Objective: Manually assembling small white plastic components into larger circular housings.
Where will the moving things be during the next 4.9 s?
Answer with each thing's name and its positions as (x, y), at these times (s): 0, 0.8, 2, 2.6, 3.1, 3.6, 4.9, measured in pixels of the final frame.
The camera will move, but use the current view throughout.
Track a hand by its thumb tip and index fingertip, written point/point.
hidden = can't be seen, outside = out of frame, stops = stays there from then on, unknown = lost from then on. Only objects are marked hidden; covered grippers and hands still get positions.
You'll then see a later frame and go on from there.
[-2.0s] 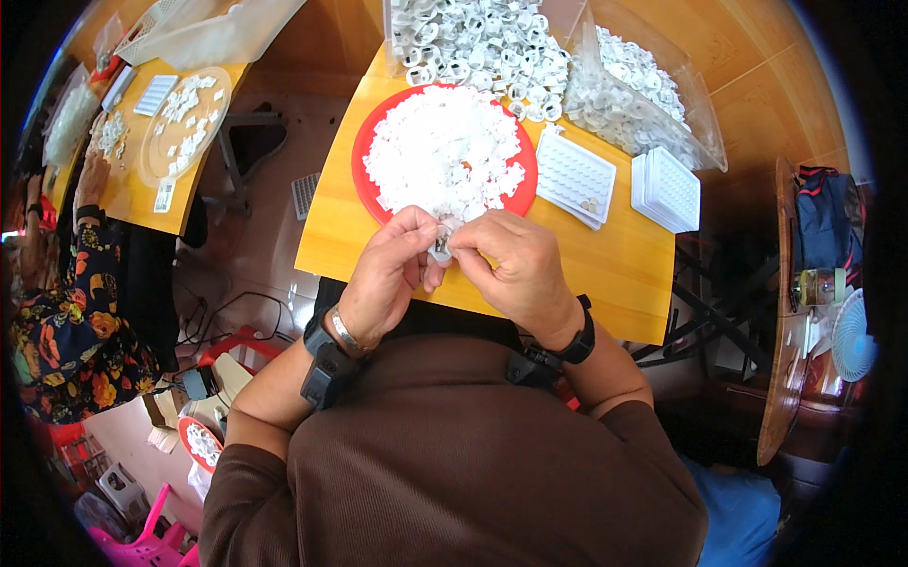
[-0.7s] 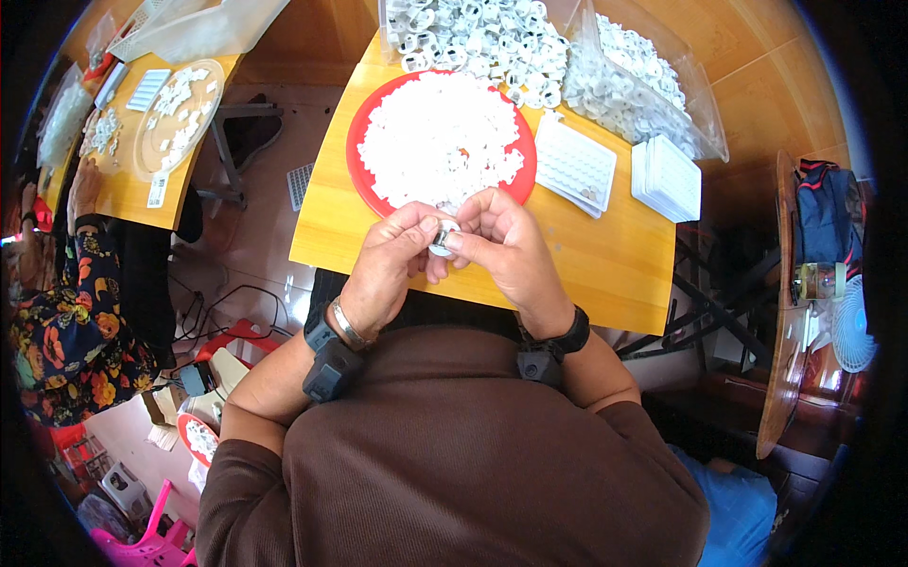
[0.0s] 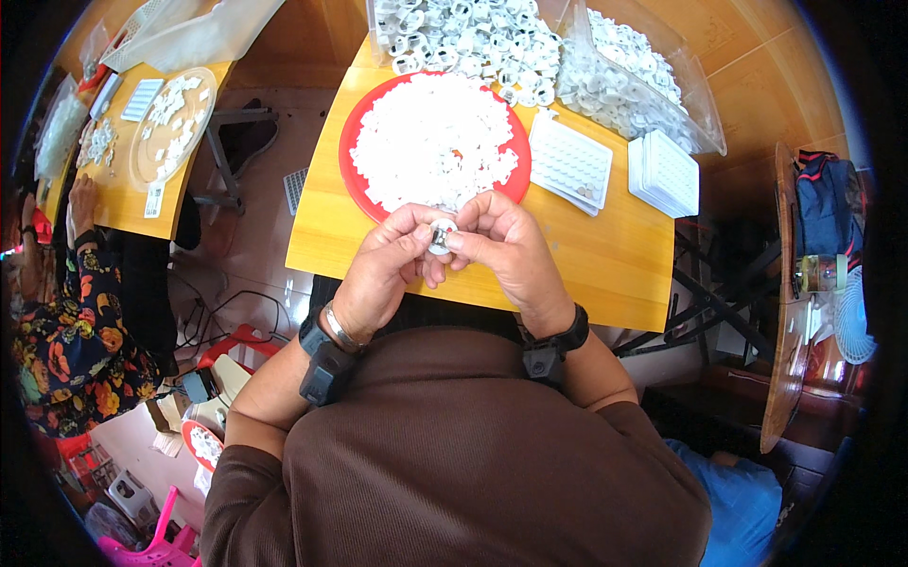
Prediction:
white circular housing: (441, 237) (434, 237) (382, 214) (387, 220) stops
left hand: (421, 225)/(447, 222) (421, 226)/(439, 227) (357, 202)/(382, 203) (363, 206)/(388, 207) stops
right hand: (451, 234)/(460, 225) (437, 237)/(448, 225) (542, 178)/(540, 176) (468, 211)/(472, 196) (470, 202)/(473, 189) (482, 180)/(484, 181) (431, 206)/(426, 194)

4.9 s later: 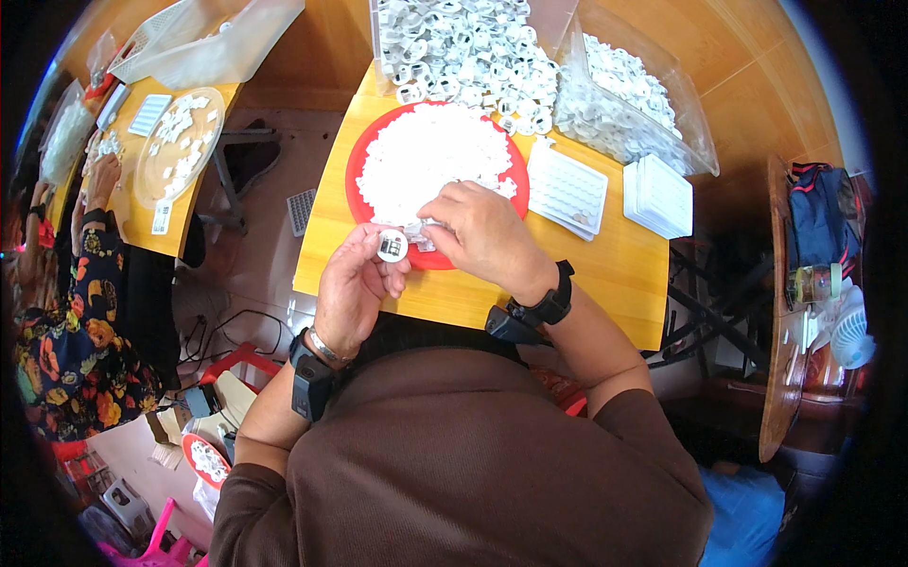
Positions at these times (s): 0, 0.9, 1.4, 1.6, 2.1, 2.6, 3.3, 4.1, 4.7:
white circular housing: (392, 245) (392, 242) (407, 226) (415, 218) (408, 210) (399, 212) (402, 219) stops
small white plastic insert: hidden hidden (428, 196) (423, 202) (416, 192) (422, 196) (431, 202) (414, 219) hidden
left hand: (370, 233)/(391, 235) (369, 228)/(392, 231) (387, 211)/(409, 214) (395, 203)/(417, 208) (385, 197)/(409, 201) (378, 197)/(404, 201) (381, 207)/(403, 208) (390, 208)/(410, 211) (388, 207)/(408, 213)
right hand: (433, 233)/(428, 222) (450, 188)/(442, 183) (439, 188)/(429, 184) (433, 198)/(423, 197) (428, 197)/(416, 191) (430, 201)/(420, 189) (440, 202)/(434, 196) (428, 215)/(429, 214) (421, 219)/(428, 215)

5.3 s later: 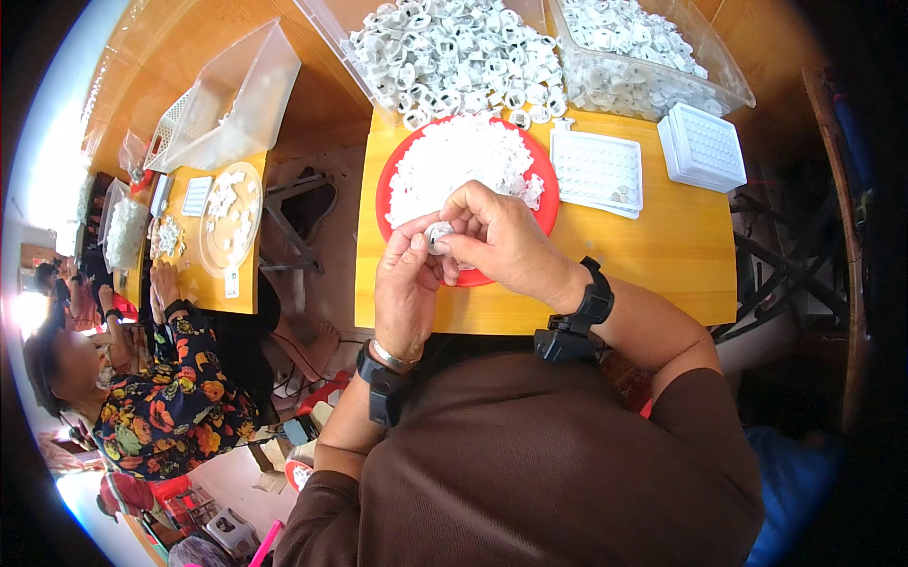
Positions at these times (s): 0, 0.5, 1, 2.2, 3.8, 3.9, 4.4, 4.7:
white circular housing: (438, 237) (443, 235) (434, 240) (439, 247) hidden hidden (424, 245) (419, 246)
left hand: (416, 235)/(437, 217) (430, 255)/(438, 217) (423, 246)/(434, 217) (430, 267)/(436, 221) (433, 267)/(439, 226) (433, 265)/(440, 225) (422, 256)/(429, 226) (421, 255)/(424, 234)
right hand: (442, 243)/(448, 225) (450, 235)/(459, 224) (447, 241)/(456, 234) (443, 243)/(453, 242) (454, 247)/(456, 237) (453, 245)/(458, 236) (443, 241)/(442, 232) (440, 248)/(440, 242)

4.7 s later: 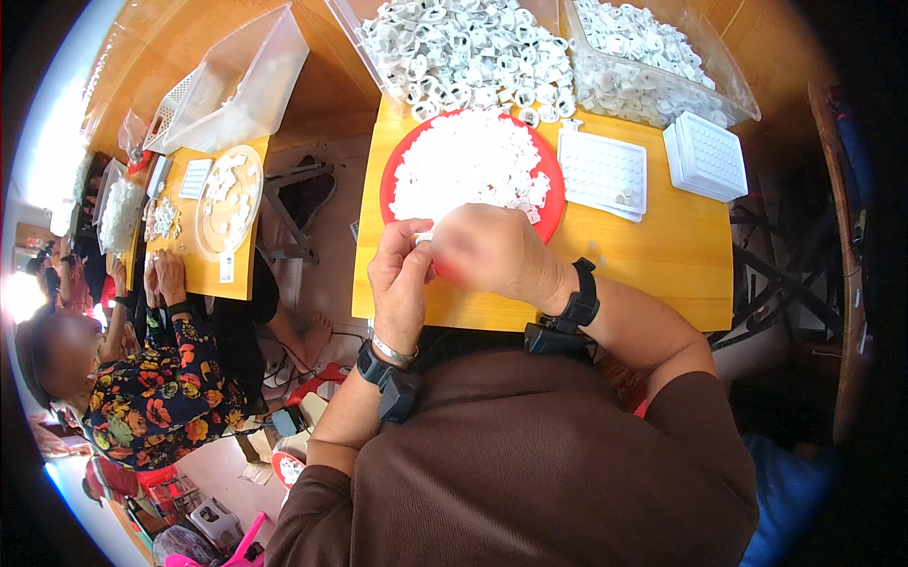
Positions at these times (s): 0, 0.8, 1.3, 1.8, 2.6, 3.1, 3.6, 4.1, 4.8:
white circular housing: (528, 116) (528, 116) (528, 116) (528, 116) (504, 153) (466, 234) (435, 238) stops
left hand: (425, 247)/(429, 226) (425, 251)/(414, 207) (426, 253)/(422, 213) (432, 253)/(436, 223) (443, 232)/(461, 203) (444, 227)/(476, 214) (411, 231)/(437, 222) stops
right hand: (445, 241)/(446, 235) (484, 186)/(484, 182) (630, 80)/(626, 75) (585, 128)/(582, 119) (521, 150)/(517, 138) (483, 224)/(481, 222) (545, 184)/(545, 177) (515, 200)/(519, 196) (612, 163)/(613, 159)

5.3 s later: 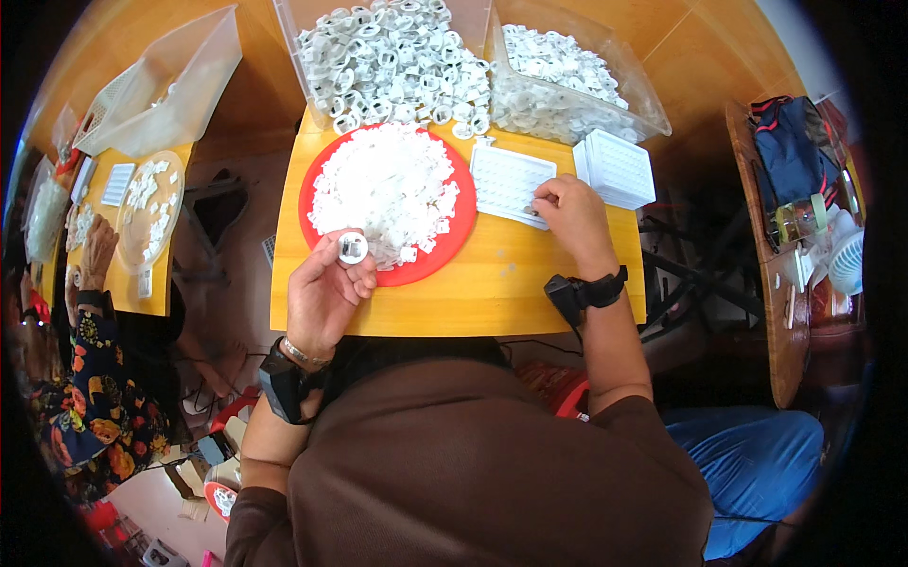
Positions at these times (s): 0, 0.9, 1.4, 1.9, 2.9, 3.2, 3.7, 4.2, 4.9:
white circular housing: (352, 248) (389, 260) (400, 274) (396, 275) (399, 269) (399, 271) (399, 277) stops
small silver button battery: hidden hidden hidden hidden (408, 253) (401, 266) (397, 275) hidden hidden
left hand: (331, 240)/(358, 234) (363, 255)/(386, 250) (383, 267)/(398, 262) (377, 268)/(399, 267) (374, 267)/(397, 261) (373, 269)/(396, 261) (380, 271)/(397, 265) (383, 272)/(403, 267) (381, 277)/(400, 273)
right hand: (539, 203)/(542, 199) (414, 257)/(415, 250) (413, 267)/(419, 262) (484, 233)/(486, 228) (424, 252)/(428, 247) (412, 269)/(416, 264) (409, 276)/(412, 268) stops

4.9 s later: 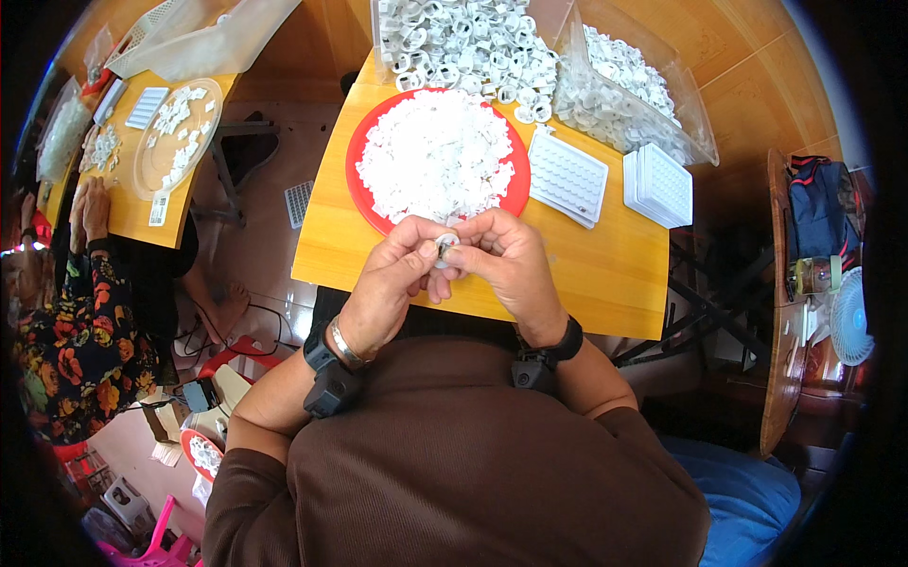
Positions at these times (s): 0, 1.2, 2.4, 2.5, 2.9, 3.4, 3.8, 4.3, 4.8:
white circular housing: (445, 249) (437, 243) (432, 251) (433, 256) (445, 301) (433, 339) (427, 351) (440, 353) (432, 290)
left hand: (430, 241)/(447, 242) (424, 235)/(439, 237) (422, 247)/(434, 242) (423, 251)/(437, 248) (428, 295)/(447, 288) (425, 339)/(439, 327) (436, 346)/(450, 337) (453, 363)/(457, 334) (442, 304)/(434, 273)
right hand: (453, 248)/(455, 237) (447, 240)/(444, 232) (432, 272)/(441, 252) (433, 277)/(443, 258) (440, 317)/(455, 305) (448, 354)/(455, 353) (454, 363)/(460, 365) (468, 368)/(477, 368) (445, 313)/(457, 304)

